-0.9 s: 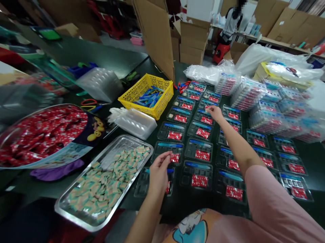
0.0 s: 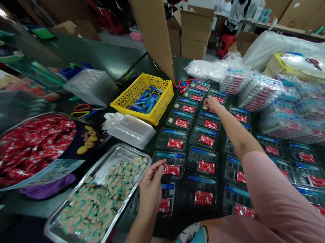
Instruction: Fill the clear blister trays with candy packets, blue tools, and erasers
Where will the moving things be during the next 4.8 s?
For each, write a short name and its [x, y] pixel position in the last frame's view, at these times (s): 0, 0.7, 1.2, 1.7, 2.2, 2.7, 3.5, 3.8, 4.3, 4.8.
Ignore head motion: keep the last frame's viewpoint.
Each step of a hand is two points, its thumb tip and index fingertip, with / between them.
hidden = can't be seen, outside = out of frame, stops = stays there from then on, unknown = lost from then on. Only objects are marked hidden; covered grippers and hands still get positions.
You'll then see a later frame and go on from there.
small beige and green eraser: hidden hidden hidden hidden hidden [101, 193] [89, 205] [84, 209] stops
left hand: [163, 167]/[162, 162] [146, 176]/[146, 170] [99, 205]/[101, 197] [110, 202]/[113, 193] [111, 200]/[110, 190] [98, 202]/[99, 197] [78, 215]/[81, 210] [74, 217]/[77, 212] [73, 219]/[77, 214] [81, 220]/[84, 213]
right hand: [206, 106]/[205, 105] [206, 108]/[206, 110] [174, 138]/[171, 136] [141, 167]/[140, 162] [127, 180]/[129, 176] [107, 197]/[108, 188] [93, 209]/[99, 198] [92, 210]/[95, 204] [93, 210]/[98, 201] [92, 213]/[95, 206]

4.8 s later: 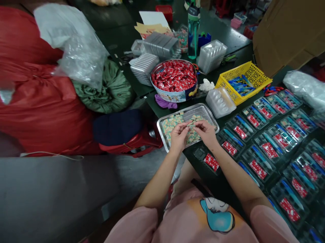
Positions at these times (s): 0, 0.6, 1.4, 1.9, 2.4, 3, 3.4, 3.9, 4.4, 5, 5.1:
small beige and green eraser: [191, 124] [187, 124] [212, 130] [286, 148] [311, 142] [307, 143] hidden hidden hidden hidden hidden
left hand: [189, 127]/[188, 125] [185, 124]/[183, 122] [203, 131]/[198, 126] [243, 148]/[242, 141] [244, 143]/[241, 139] [243, 142]/[240, 137] [214, 131]/[211, 125] [184, 137]/[184, 131] [185, 138]/[189, 135] [187, 137]/[189, 138] [185, 137]/[186, 139]
right hand: [193, 128]/[193, 126] [199, 125]/[197, 121] [205, 131]/[204, 125] [285, 150]/[283, 148] [312, 143]/[312, 143] [310, 144]/[310, 142] [312, 143]/[308, 142] [217, 129]/[215, 129] [215, 127]/[214, 127] [211, 130]/[211, 129] [212, 130]/[211, 130]

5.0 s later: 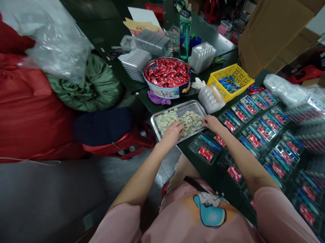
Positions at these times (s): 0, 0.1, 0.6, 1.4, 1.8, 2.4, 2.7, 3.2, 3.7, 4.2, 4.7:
small beige and green eraser: hidden hidden hidden hidden [187, 128] [187, 129] [187, 129] [195, 130] [269, 147] [281, 144] [278, 144]
left hand: [181, 131]/[183, 133] [180, 131]/[181, 133] [178, 132]/[176, 132] [184, 129]/[181, 129] [187, 132]/[185, 129] [186, 132]/[185, 128] [188, 132]/[185, 128] [194, 130]/[191, 129] [229, 145]/[226, 141] [229, 143]/[224, 139] [227, 141]/[223, 138]
right hand: [204, 125]/[203, 124] [204, 125]/[204, 125] [202, 126]/[197, 124] [192, 129]/[192, 128] [188, 130]/[189, 129] [188, 130]/[187, 127] [189, 130]/[187, 127] [197, 134]/[196, 131] [269, 149]/[268, 147] [280, 146]/[279, 144] [279, 146]/[277, 144]

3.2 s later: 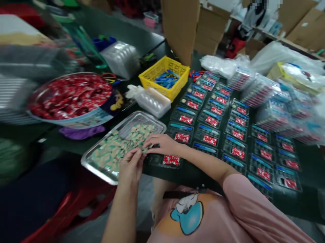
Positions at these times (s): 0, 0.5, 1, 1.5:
small beige and green eraser: [144, 150] [222, 125] [234, 115] [233, 115]
left hand: [142, 150]/[141, 150] [185, 145]/[183, 141] [185, 142]/[182, 139] [183, 142]/[181, 139]
right hand: [146, 153]/[143, 151] [222, 127]/[222, 125] [234, 116]/[233, 115] [234, 117]/[232, 116]

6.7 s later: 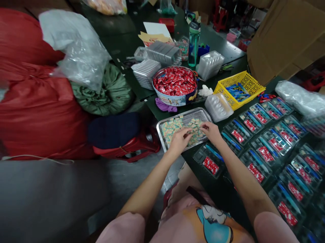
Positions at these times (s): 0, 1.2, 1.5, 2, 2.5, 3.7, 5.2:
left hand: [192, 135]/[194, 131] [193, 130]/[192, 127] [190, 132]/[189, 129] [196, 135]/[194, 134] [196, 133]/[193, 131] [196, 132]/[194, 128] [199, 134]/[197, 130]

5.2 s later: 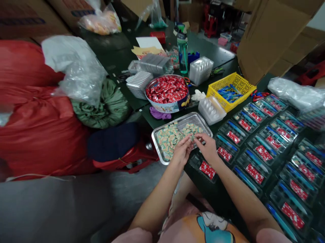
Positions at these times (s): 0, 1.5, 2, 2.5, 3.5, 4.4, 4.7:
small beige and green eraser: [192, 137] [230, 163] [235, 172] [239, 175] [199, 151] [278, 168] [307, 171]
left hand: [192, 140]/[190, 135] [229, 166]/[226, 157] [235, 173]/[232, 164] [238, 176]/[235, 167] [198, 157]/[194, 149] [252, 168]/[246, 158] [244, 162]/[239, 154]
right hand: [195, 140]/[192, 137] [236, 169]/[233, 163] [242, 179]/[239, 175] [247, 182]/[243, 176] [207, 153]/[202, 147] [282, 171]/[280, 167] [308, 171]/[306, 170]

